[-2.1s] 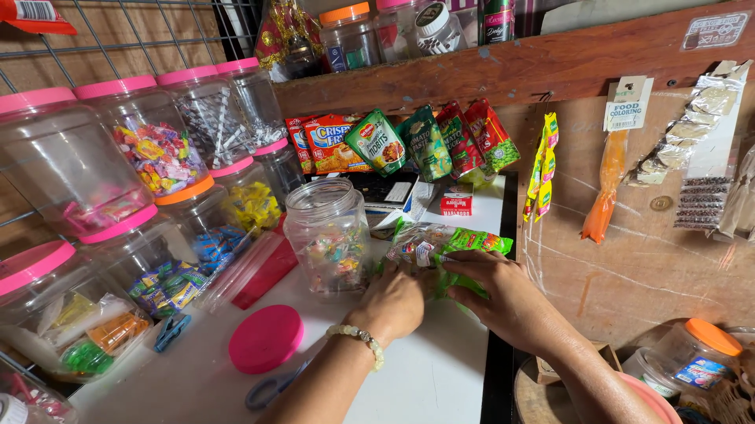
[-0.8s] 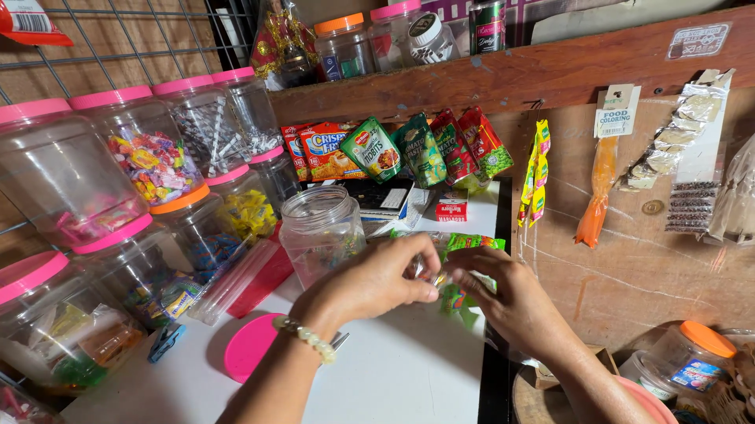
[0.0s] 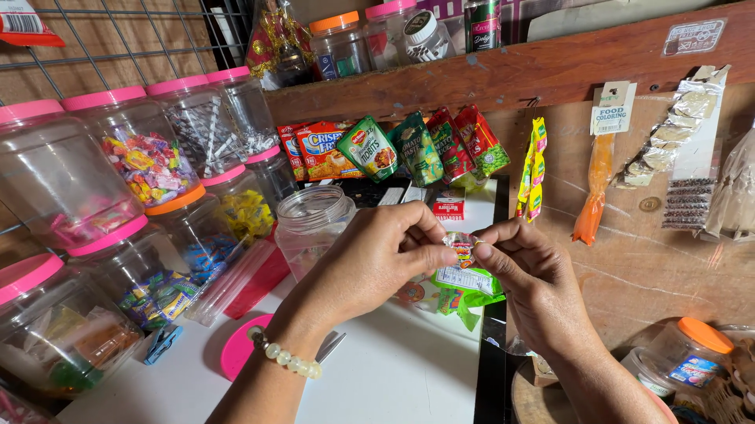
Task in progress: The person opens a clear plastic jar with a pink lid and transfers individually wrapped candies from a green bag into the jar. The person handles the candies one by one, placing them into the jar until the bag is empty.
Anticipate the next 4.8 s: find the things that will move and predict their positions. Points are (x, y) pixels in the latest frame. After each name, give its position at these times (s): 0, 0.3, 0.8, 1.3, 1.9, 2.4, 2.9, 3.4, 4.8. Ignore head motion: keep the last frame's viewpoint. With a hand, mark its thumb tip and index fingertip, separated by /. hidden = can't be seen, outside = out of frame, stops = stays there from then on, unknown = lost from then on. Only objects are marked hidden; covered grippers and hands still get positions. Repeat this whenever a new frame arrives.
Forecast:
left hand: (453, 257)/(437, 254) (448, 243)/(436, 247) (434, 242)/(417, 242) (441, 249)/(437, 239) (433, 250)/(426, 228) (431, 253)/(427, 248) (432, 269)/(426, 254) (314, 205)/(306, 190) (437, 251)/(434, 241)
right hand: (485, 250)/(479, 247) (483, 254)/(477, 249) (474, 265)/(462, 257) (487, 247)/(479, 247) (476, 256)/(474, 253) (477, 252)/(476, 251) (475, 252)/(470, 259) (448, 307)/(440, 298) (461, 266)/(459, 266)

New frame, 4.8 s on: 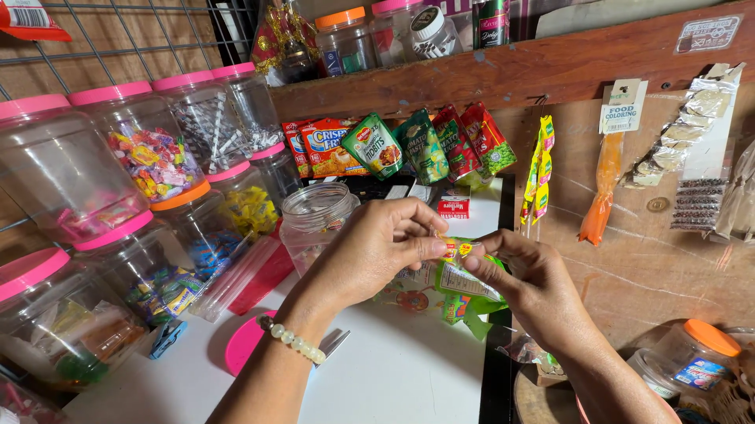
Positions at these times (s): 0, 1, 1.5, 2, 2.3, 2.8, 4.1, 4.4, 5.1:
green and clear candy bag: (446, 286) (446, 286) (446, 286) (432, 273) (426, 269) (440, 301) (444, 287) (431, 272) (438, 291)
small wrapped candy: (457, 250) (423, 209) hidden hidden hidden hidden hidden hidden hidden
left hand: (446, 248)/(442, 239) (406, 220)/(398, 210) (363, 211)/(358, 208) (430, 292)/(447, 270) (427, 307)/(441, 299) (443, 288)/(422, 269) (414, 295)/(424, 295) (442, 298)/(455, 282) (430, 264)/(433, 259)
right hand: (468, 264)/(466, 264) (476, 257)/(477, 242) (463, 313)/(437, 273) (462, 298)/(437, 264) (455, 302)/(432, 260) (469, 267)/(455, 272) (462, 286)/(444, 266) (462, 285)/(444, 262) (467, 280)/(458, 273)

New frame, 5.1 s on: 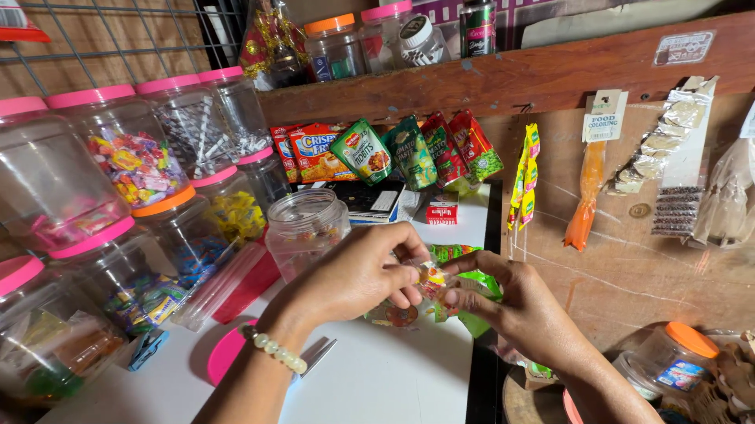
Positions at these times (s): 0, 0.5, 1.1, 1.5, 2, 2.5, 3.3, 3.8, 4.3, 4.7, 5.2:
small wrapped candy: (431, 278) (418, 274) (404, 272) (405, 276) (403, 280) (316, 196) hidden hidden hidden hidden hidden
small wrapped candy: hidden hidden (449, 284) (448, 289) hidden hidden (424, 281) (403, 258) (391, 262) (405, 265) hidden
left hand: (418, 271)/(421, 266) (421, 256)/(409, 260) (400, 252)/(391, 255) (399, 261)/(390, 263) (397, 263)/(388, 264) (304, 193)/(298, 192) (421, 269)/(404, 271) (390, 263)/(379, 257) (374, 260)/(373, 251) (388, 269)/(385, 265) (334, 210)/(323, 199)
right hand: (456, 286)/(447, 279) (433, 302)/(432, 286) (445, 289)/(438, 297) (445, 291)/(440, 301) (449, 288)/(448, 303) (450, 284)/(445, 298) (428, 291)/(427, 267) (465, 253)/(462, 259) (419, 317)/(407, 299) (423, 275)/(418, 267) (440, 324)/(425, 282)

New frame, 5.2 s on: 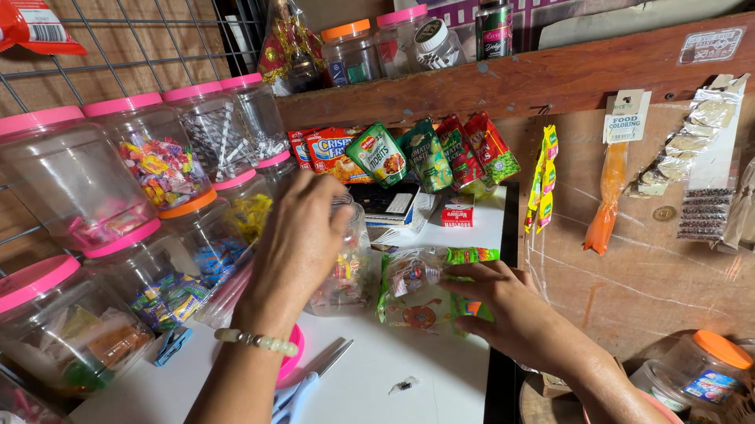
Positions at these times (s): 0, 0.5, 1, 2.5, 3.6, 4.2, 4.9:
green and clear candy bag: (436, 290) (434, 281) (450, 302) (427, 281) (435, 293) (435, 293) (431, 278)
small wrapped candy: hidden hidden hidden hidden (452, 257) (351, 189) hidden
left hand: (351, 210)/(340, 199) (421, 302)/(423, 287) (445, 294)/(449, 277) (428, 304)/(437, 287) (445, 269)/(439, 260) (342, 202)/(336, 197) (438, 299)/(455, 277)
right hand: (453, 324)/(439, 282) (456, 311)/(435, 273) (456, 286)/(447, 277) (460, 299)/(440, 269) (473, 259)/(466, 267) (447, 298)/(442, 285) (459, 302)/(441, 267)

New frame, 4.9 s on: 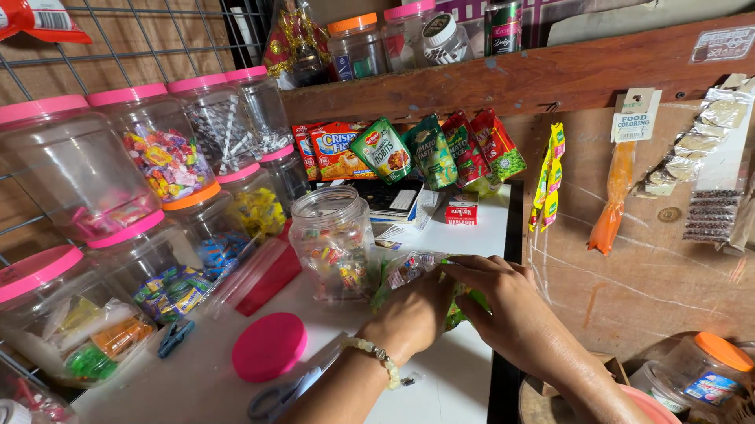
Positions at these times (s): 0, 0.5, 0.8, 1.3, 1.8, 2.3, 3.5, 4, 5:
green and clear candy bag: (434, 277) (446, 300) (446, 300) (446, 300) (436, 285) (436, 276) (440, 294) (440, 294) (435, 281)
small wrapped candy: hidden (430, 281) (445, 260) (448, 265) (327, 185) hidden hidden hidden hidden
small wrapped candy: hidden hidden hidden hidden hidden hidden (465, 260) (368, 190) hidden
left hand: (441, 297)/(458, 275) (424, 284)/(432, 269) (434, 269)/(439, 250) (434, 273)/(438, 250) (320, 181)/(313, 163) (443, 311)/(449, 306) (459, 259)/(451, 253) (356, 182)/(356, 184) (449, 312)/(454, 303)
right hand: (462, 301)/(444, 265) (457, 277)/(450, 267) (463, 270)/(460, 270) (467, 280)/(468, 282) (448, 318)/(442, 306) (468, 301)/(452, 262) (467, 277)/(472, 284) (453, 314)/(447, 285) (471, 306)/(448, 262)

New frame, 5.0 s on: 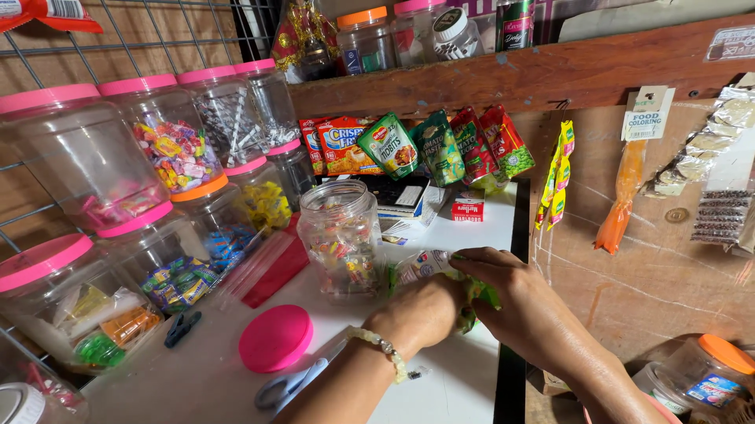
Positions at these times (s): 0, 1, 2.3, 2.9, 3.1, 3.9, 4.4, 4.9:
green and clear candy bag: (442, 277) (459, 291) (446, 276) (438, 279) (445, 280) (445, 280) (457, 283) (443, 268)
left hand: (454, 309)/(459, 300) (471, 244)/(456, 241) (441, 305)/(441, 304) (431, 294)/(434, 292) (439, 298)/(448, 296) outside/(484, 410) (350, 186)/(329, 176) (468, 310)/(468, 313)
right hand: (478, 303)/(455, 259) (507, 251)/(500, 243) (470, 294)/(456, 260) (468, 297)/(452, 269) (474, 295)/(459, 266) (472, 297)/(456, 274) (505, 293)/(480, 263) (494, 293)/(474, 264)

